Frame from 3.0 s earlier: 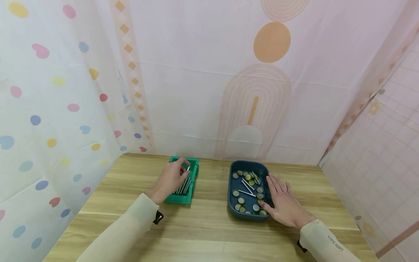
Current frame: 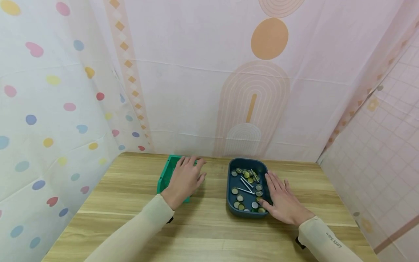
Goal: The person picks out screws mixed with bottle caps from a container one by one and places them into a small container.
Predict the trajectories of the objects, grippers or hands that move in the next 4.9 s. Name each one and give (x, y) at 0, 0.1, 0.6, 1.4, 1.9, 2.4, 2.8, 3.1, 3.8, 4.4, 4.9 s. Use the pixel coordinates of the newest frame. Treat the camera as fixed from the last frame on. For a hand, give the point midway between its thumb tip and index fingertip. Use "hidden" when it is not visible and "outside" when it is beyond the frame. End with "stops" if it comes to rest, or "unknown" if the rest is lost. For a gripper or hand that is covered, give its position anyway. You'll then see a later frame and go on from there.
long silver screw: (245, 191) (245, 191) (245, 191) (245, 191) hidden hidden hidden hidden hidden hidden (254, 186)
left hand: (196, 168) (198, 168) (219, 173) (240, 182) (244, 189) (248, 190) (248, 193) (248, 194) (250, 195) (251, 192) (245, 185)

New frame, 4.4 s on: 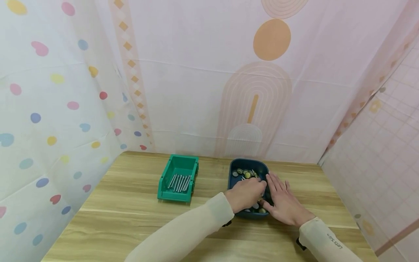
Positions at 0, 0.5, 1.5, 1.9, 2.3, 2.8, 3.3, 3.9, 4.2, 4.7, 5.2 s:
long silver screw: hidden (254, 186) (211, 171) (191, 167) (180, 166) (181, 173) hidden hidden hidden (172, 181) (172, 181)
left hand: (252, 193) (245, 185) (207, 172) (185, 168) (174, 166) (176, 172) (174, 171) (187, 165) (202, 167) (221, 175) (234, 181)

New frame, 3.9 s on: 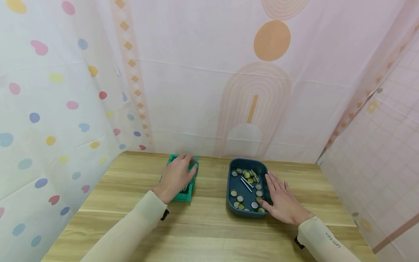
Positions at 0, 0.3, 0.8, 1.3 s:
left hand: (187, 164) (202, 167) (221, 175) (234, 180)

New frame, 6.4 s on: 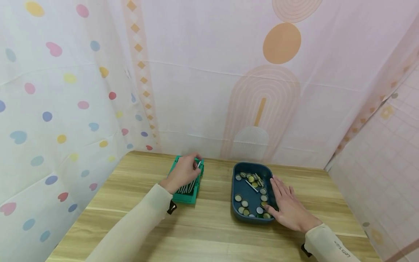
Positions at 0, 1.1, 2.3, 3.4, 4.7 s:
long silver screw: (198, 164) (192, 181) hidden hidden hidden
left hand: (191, 164) (185, 174) (195, 164) (228, 173) (242, 189)

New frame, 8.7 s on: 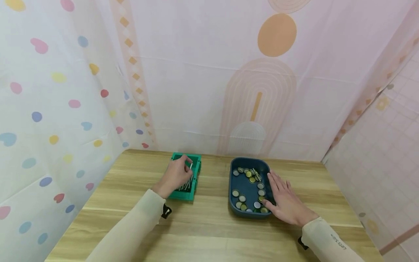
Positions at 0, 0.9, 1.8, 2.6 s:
long silver screw: (191, 167) (189, 179) hidden hidden
left hand: (181, 166) (182, 169) (206, 164) (234, 174)

